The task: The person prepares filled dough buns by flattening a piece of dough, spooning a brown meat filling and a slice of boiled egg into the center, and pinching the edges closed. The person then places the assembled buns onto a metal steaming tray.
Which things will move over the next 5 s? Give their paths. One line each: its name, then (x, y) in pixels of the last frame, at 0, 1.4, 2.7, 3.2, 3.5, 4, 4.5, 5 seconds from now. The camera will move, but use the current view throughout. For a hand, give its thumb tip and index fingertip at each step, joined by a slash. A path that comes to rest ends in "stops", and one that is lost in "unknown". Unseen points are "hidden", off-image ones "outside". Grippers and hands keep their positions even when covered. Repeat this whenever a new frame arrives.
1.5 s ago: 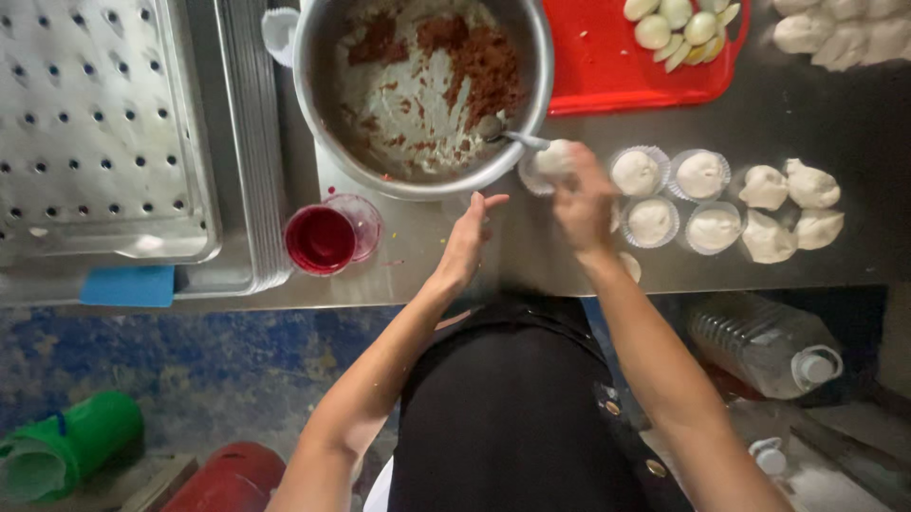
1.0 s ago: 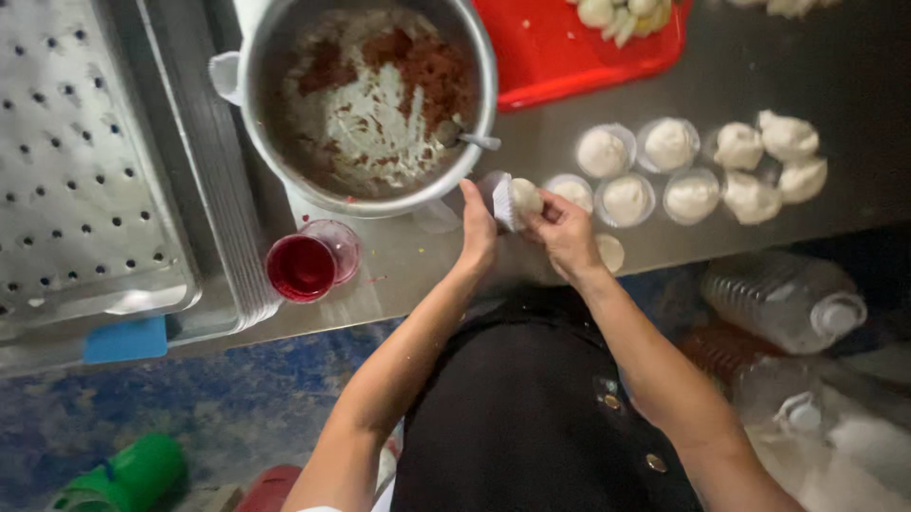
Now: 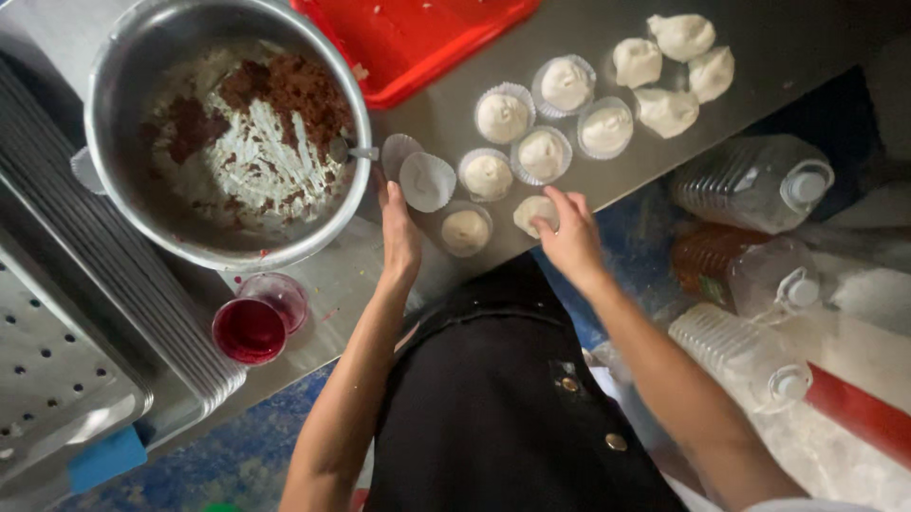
round white dough piece: (535, 215) (323, 357) (360, 248) (297, 215) (284, 231) (239, 264) (300, 305) (292, 308)
metal spoon: (354, 151) (354, 151) (335, 215) (295, 216) (299, 220) (348, 191) (302, 212) (276, 251)
left hand: (391, 182)/(376, 161) (228, 306)/(273, 236) (361, 246)/(371, 230) (269, 223)/(290, 192) (262, 225)/(281, 199) (237, 272)/(240, 238) (294, 308)/(299, 279) (280, 316)/(288, 285)
right hand: (534, 219)/(547, 190) (345, 323)/(329, 313) (360, 198)/(354, 193) (369, 223)/(339, 213) (380, 227)/(353, 210) (400, 190)/(389, 177) (337, 205)/(339, 204) (335, 220)/(324, 220)

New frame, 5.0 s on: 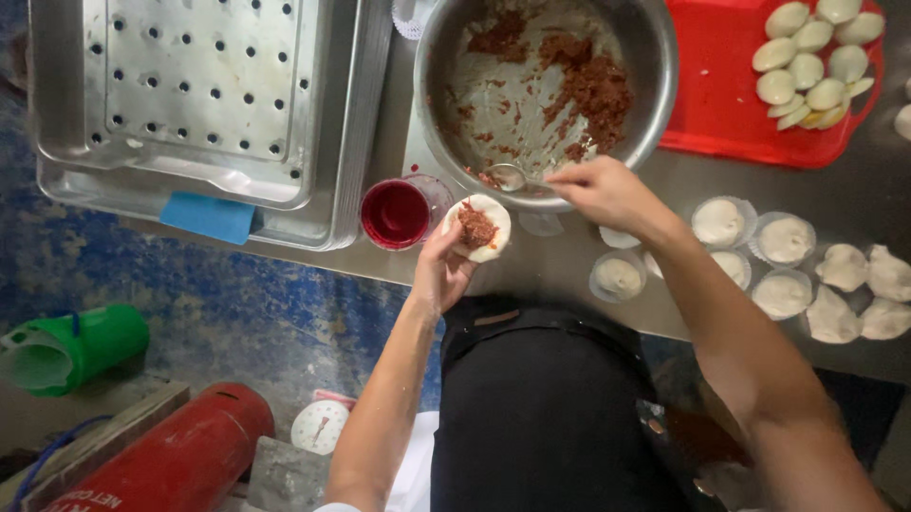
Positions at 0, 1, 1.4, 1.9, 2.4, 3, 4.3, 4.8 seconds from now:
round white dough piece: (477, 228) (524, 201) (537, 226) (553, 232) (569, 252) (544, 246) (577, 235) (613, 248)
metal spoon: (530, 181) (582, 199) (589, 169) (587, 101) stops
peeled boiled egg: (826, 94) (826, 94) (826, 94) (826, 94) (821, 89) (644, 249) (601, 247) (616, 279)
left hand: (456, 224)/(472, 205) (517, 189)/(528, 173) (531, 216)/(545, 197) (551, 225)/(556, 206) (565, 248)/(566, 235) (545, 237)/(545, 224) (573, 232)/(584, 216) (611, 252)/(623, 220)
right hand: (563, 192)/(546, 183) (607, 222)/(603, 199) (650, 168)/(644, 160) (838, 104)/(869, 82) (798, 91)/(826, 69) (632, 266)/(632, 234) (596, 254)/(601, 235) (646, 261)/(651, 243)

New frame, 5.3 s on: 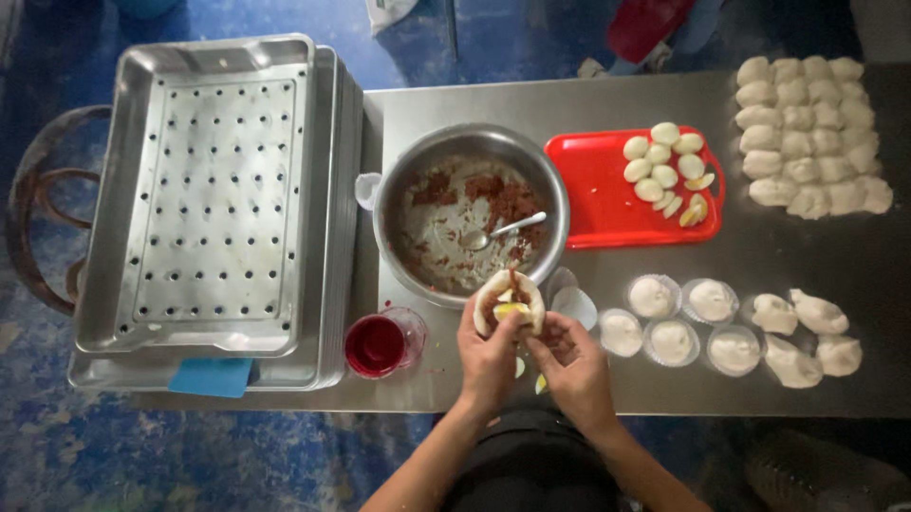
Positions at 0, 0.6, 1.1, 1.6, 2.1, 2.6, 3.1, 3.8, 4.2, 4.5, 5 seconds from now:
round white dough piece: (508, 304) (518, 308) (509, 313) (513, 316) (524, 342) (526, 311) (526, 316) (522, 313) (509, 320) (525, 331) (518, 329)
left hand: (517, 314)/(504, 280) (526, 320)/(518, 285) (515, 321)/(515, 290) (521, 323)/(524, 298) (513, 320)/(533, 310) (500, 306)/(518, 288) (514, 318)/(513, 292) (497, 304)/(500, 266) (491, 329)/(511, 289) (503, 320)/(540, 297) (495, 307)/(546, 312)
right hand: (532, 341)/(536, 319) (550, 321)/(557, 311) (537, 322)/(541, 309) (531, 325)/(528, 313) (535, 346)/(530, 313) (541, 319)/(549, 311) (530, 333)/(543, 298) (529, 331)/(535, 312) (528, 332)/(530, 318) (541, 339)/(538, 322) (530, 337)/(532, 326)

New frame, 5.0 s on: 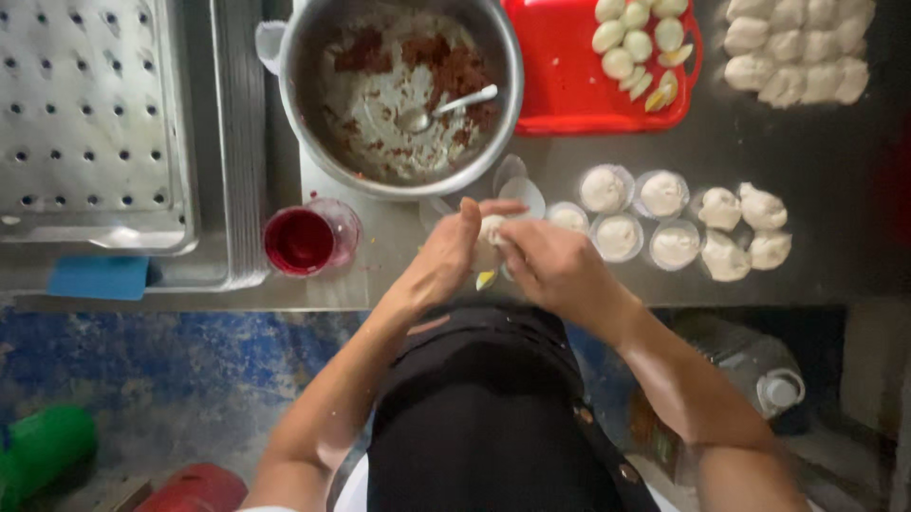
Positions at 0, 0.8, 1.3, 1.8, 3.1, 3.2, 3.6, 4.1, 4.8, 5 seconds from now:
round white dough piece: (491, 233) (484, 215) (486, 238) (480, 239) (558, 216) (547, 208) (529, 221) (570, 257) (626, 283) (626, 283)
irregular white dough piece: (723, 256) (723, 256) (723, 256) (723, 256) (723, 256) (723, 256) (723, 256) (723, 256) (723, 256) (788, 253)
white paper liner: (521, 198) (521, 198) (521, 198) (521, 198) (521, 198) (521, 198) (528, 203) (579, 255) (626, 286) (626, 286)
left hand: (466, 207)/(524, 215) (443, 207)/(474, 176) (452, 186)/(505, 207) (434, 195)/(493, 203) (469, 212)/(482, 221) (473, 214)/(487, 224) (499, 185)/(533, 197) (515, 201)/(517, 190) (496, 225)/(498, 219) (493, 202)/(487, 202)
right hand: (504, 244)/(507, 231) (492, 223)/(492, 214) (484, 274)/(484, 210) (495, 252)/(503, 227) (547, 232)/(564, 199) (544, 217)/(554, 183) (530, 232)/(535, 199) (589, 264)/(606, 227) (797, 297)/(834, 286) (761, 271)/(780, 269)

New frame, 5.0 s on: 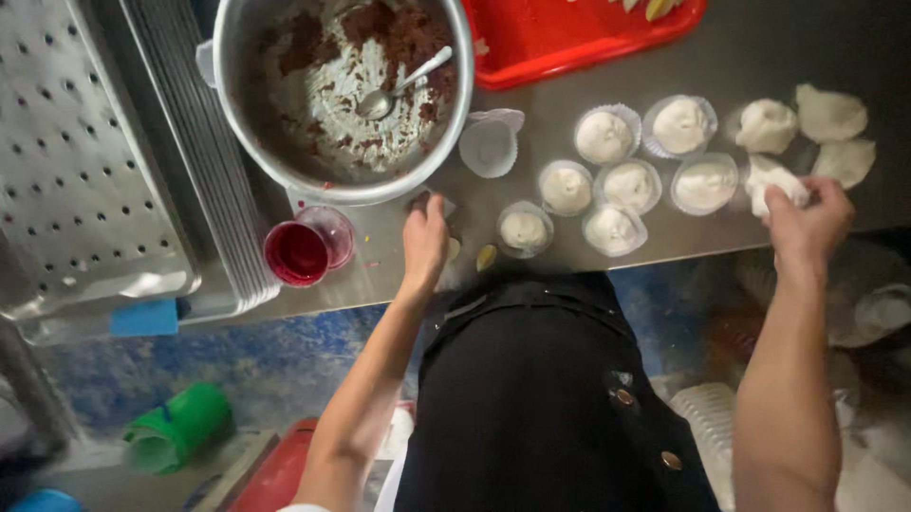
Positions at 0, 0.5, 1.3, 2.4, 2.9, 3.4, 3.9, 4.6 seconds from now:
irregular white dough piece: (774, 185) (591, 254) (357, 298) (302, 284) (296, 248) (299, 263) (289, 211) (322, 236)
metal spoon: (404, 82) (404, 82) (404, 82) (365, 107) (374, 136) (361, 182) (366, 191) (379, 155)
left hand: (434, 195)/(435, 192) (423, 198)/(434, 182) (318, 205)/(389, 155) (320, 279)/(336, 262) (329, 250)/(320, 233) (310, 259)/(327, 242) (271, 210)/(295, 185) (333, 229)/(357, 208)
right hand: (770, 191)/(795, 185) (619, 247)/(620, 222) (338, 267)/(329, 172) (374, 102)/(370, 92) (383, 135)/(374, 139) (373, 191)/(366, 191) (411, 213)/(373, 197) (394, 149)/(382, 149)

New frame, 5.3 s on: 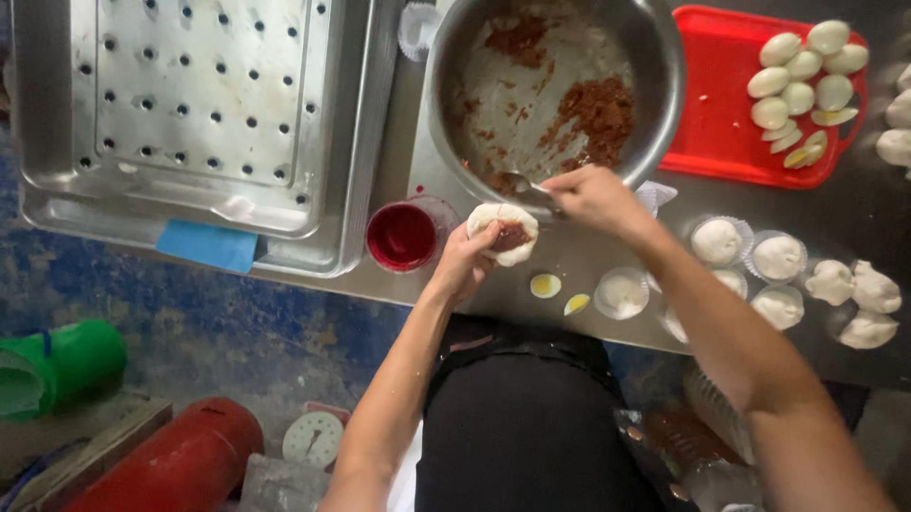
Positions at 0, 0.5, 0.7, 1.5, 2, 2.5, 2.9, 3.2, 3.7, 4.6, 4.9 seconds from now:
irregular white dough piece: (503, 233) (495, 173) (515, 176) (541, 170) (523, 177) (498, 212) (510, 263) (521, 275) (540, 266) (503, 243) (539, 276)
metal spoon: (532, 188) (582, 191) (559, 199) (612, 163) (584, 202) (615, 159) (620, 170) stops
boiled egg wedge: (576, 303) (576, 303) (576, 303) (576, 303) (576, 303) (576, 303) (585, 301) (587, 294) (543, 276) (503, 255) (536, 283)
left hand: (496, 223)/(514, 215) (480, 163)/(495, 148) (517, 169)/(520, 150) (522, 167)/(535, 146) (532, 177)/(525, 156) (494, 208)/(502, 187) (500, 251)/(518, 240) (519, 264)/(534, 253) (548, 280)/(557, 247) (504, 273)/(503, 215) (536, 295)/(550, 244)
right hand: (557, 190)/(543, 180) (582, 232)/(574, 201) (578, 236)/(573, 199) (625, 195)/(622, 178) (600, 234)/(601, 213) (646, 194)/(650, 182) (574, 309)/(586, 314) (583, 298)/(592, 296) (562, 304)/(562, 284) (541, 271)/(557, 257) (564, 297)/(579, 274)

